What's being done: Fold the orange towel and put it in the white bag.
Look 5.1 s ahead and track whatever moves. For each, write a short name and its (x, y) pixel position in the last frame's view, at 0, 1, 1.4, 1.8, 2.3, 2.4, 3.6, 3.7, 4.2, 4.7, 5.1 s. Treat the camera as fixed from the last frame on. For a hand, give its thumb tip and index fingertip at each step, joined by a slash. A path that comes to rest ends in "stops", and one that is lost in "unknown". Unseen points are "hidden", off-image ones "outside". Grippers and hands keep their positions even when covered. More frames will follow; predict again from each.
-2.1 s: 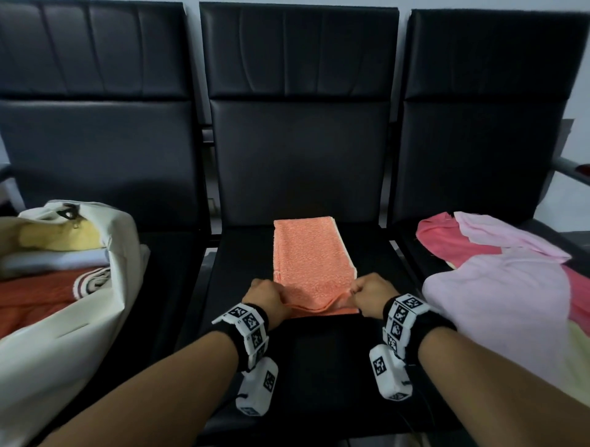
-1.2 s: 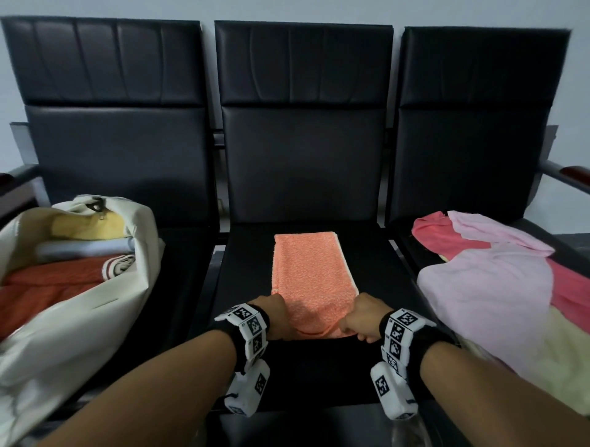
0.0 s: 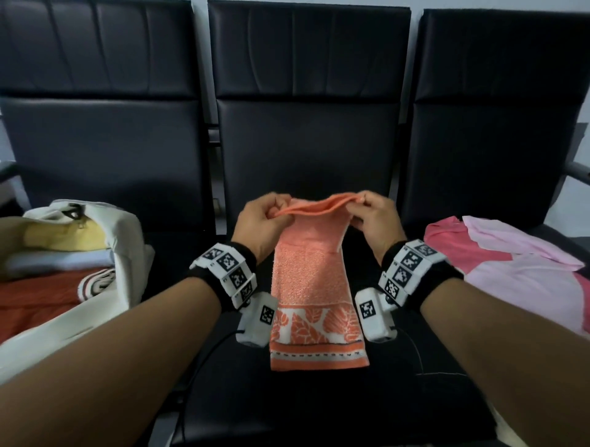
orange patterned towel: (313, 281) (314, 313) (313, 315) (314, 316) (313, 313) (313, 313) (301, 311) (299, 308) (298, 304) stops
left hand: (292, 218)/(289, 219) (290, 357)/(289, 355) (292, 372)/(282, 359) (279, 385)/(287, 365) (266, 363)/(280, 356) (273, 361)/(281, 351) (263, 278)/(264, 287) (262, 270)/(264, 281) (271, 284)/(268, 281) (263, 271)/(268, 275) (281, 293)/(269, 282)
right hand: (342, 206)/(344, 216) (370, 357)/(364, 357) (361, 374)/(359, 373) (362, 386)/(353, 368) (355, 364)/(356, 354) (363, 366)/(356, 355) (332, 290)/(325, 284) (324, 293)/(318, 285) (319, 272)/(317, 284) (320, 289)/(313, 287) (320, 280)/(316, 287)

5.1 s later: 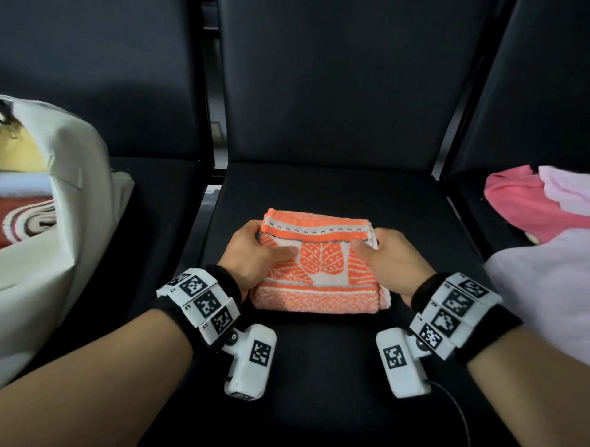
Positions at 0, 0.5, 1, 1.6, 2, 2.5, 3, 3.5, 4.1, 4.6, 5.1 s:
orange patterned towel: (320, 262) (320, 261) (323, 256) (323, 257) (322, 256) (321, 253) (326, 253) (332, 262) (328, 277) (313, 278) (327, 278)
left hand: (297, 251)/(281, 234) (288, 246)/(288, 238) (298, 259)/(278, 229) (315, 269)/(306, 239) (306, 309)/(315, 264) (307, 269)/(304, 276) (310, 270)/(302, 257) (302, 250)/(298, 240) (301, 249)/(284, 238) (302, 255)/(286, 240) (322, 272)/(313, 253)
right hand: (352, 238)/(344, 246) (350, 259)/(340, 245) (351, 240)/(355, 240) (337, 254)/(356, 217) (334, 303)/(327, 274) (347, 282)/(335, 257) (346, 266)/(351, 242) (345, 260)/(359, 246) (343, 257)/(367, 247) (319, 283)/(320, 251) (340, 299)/(324, 252)

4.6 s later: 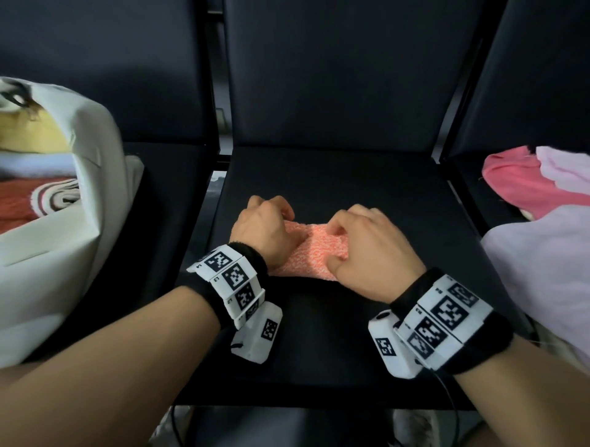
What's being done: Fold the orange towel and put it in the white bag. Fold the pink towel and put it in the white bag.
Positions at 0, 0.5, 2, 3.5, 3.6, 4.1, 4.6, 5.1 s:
orange patterned towel: (318, 250) (331, 248) (242, 231) (82, 172) (86, 176) (91, 173) (16, 161) (16, 161)
left hand: (307, 229)/(292, 216) (326, 243)/(317, 227) (154, 251)/(176, 214) outside outside outside (124, 109)/(134, 113) (488, 215)/(474, 212)
right hand: (323, 253)/(324, 224) (343, 269)/(328, 227) (205, 277)/(206, 237) (30, 184)/(11, 151) (45, 208)/(19, 159) (21, 211)/(20, 173) (132, 147)/(138, 130) (479, 241)/(479, 218)

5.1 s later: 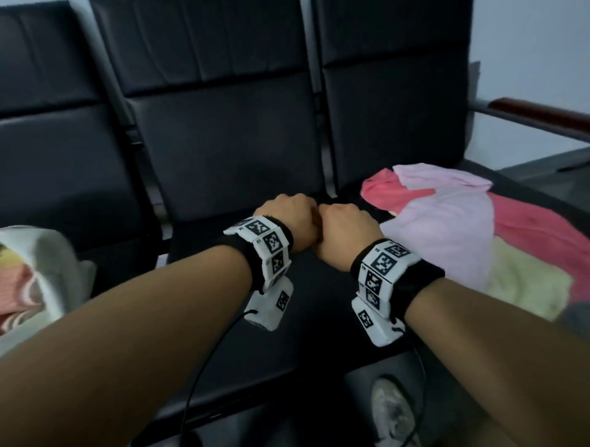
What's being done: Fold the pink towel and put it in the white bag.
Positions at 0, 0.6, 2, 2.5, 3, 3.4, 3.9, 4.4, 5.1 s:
light pink towel: (447, 226) (447, 226) (440, 213) (402, 207) (299, 235) (258, 252) (254, 271) (246, 279) (253, 284)
left hand: (319, 222)/(317, 223) (410, 277)/(415, 269) (381, 223)/(392, 219) (337, 216)/(340, 209) (286, 241)/(286, 248) (236, 251)/(233, 246) (222, 257)/(222, 237) (215, 237)/(212, 233) (219, 240)/(220, 246)
right hand: (319, 239)/(319, 225) (414, 267)/(420, 261) (395, 239)/(391, 217) (348, 210)/(339, 196) (285, 197)/(275, 193) (223, 204)/(240, 200) (232, 206)/(236, 224) (217, 235)/(225, 246) (220, 256)/(231, 257)

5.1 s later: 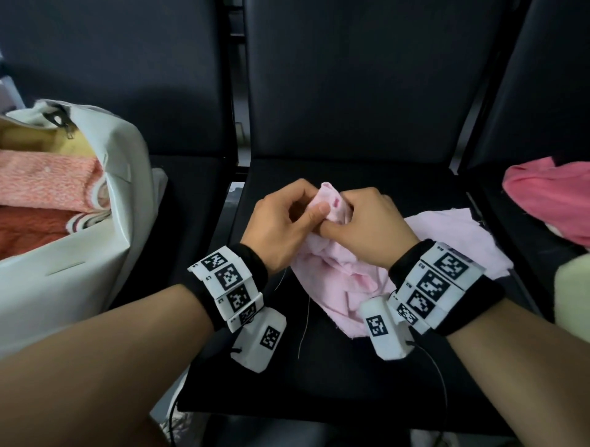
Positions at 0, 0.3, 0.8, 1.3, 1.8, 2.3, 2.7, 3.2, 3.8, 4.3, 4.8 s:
light pink towel: (350, 272) (350, 268) (351, 266) (343, 248) (348, 266) (340, 251) (344, 268) (338, 264) (332, 249) (338, 251) (339, 265)
left hand: (328, 202)/(325, 209) (319, 192)/(321, 201) (332, 191)/(326, 195) (279, 160)/(283, 178) (343, 217)/(334, 200) (260, 166)/(272, 175) (345, 205)/(335, 183) (323, 203)/(308, 212) (275, 177)/(284, 183) (285, 198)/(283, 184) (317, 202)/(313, 188)
right hand: (320, 223)/(336, 229) (312, 220)/(327, 168) (327, 197)/(339, 204) (348, 194)/(345, 200) (327, 201)/(337, 210) (358, 205)/(345, 206) (333, 199)/(335, 215) (326, 204)/(325, 204) (346, 195)/(339, 200) (358, 172)/(378, 211) (317, 215)/(342, 231)

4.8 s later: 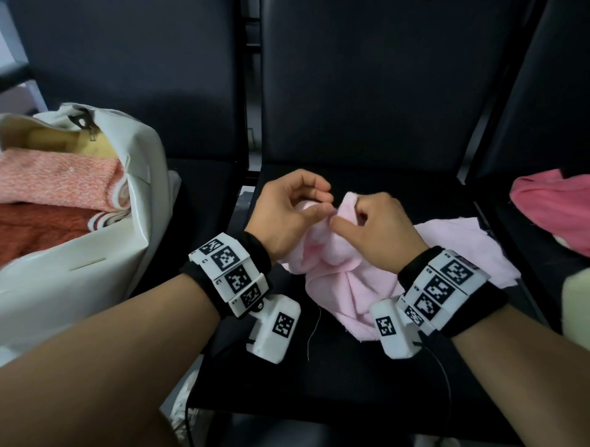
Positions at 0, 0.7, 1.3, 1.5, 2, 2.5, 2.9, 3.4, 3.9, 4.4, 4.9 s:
light pink towel: (350, 269) (358, 260) (352, 273) (352, 273) (355, 280) (355, 274) (354, 267) (349, 249) (349, 234) (383, 237) (511, 203)
left hand: (330, 207)/(327, 193) (320, 185)/(316, 220) (329, 192)/(320, 222) (325, 186)/(319, 226) (325, 216)/(336, 231) (331, 208)/(343, 205) (324, 217)/(322, 213) (280, 179)/(286, 188) (280, 145)/(291, 162) (301, 121)/(317, 142) unknown
right hand: (329, 220)/(353, 236) (368, 192)/(379, 212) (340, 202)/(357, 227) (337, 205)/(329, 212) (332, 203)/(322, 194) (345, 187)/(334, 189) (346, 178)/(341, 197) (383, 162)/(376, 156) (407, 143)/(401, 161) (472, 130)/(456, 152) unknown

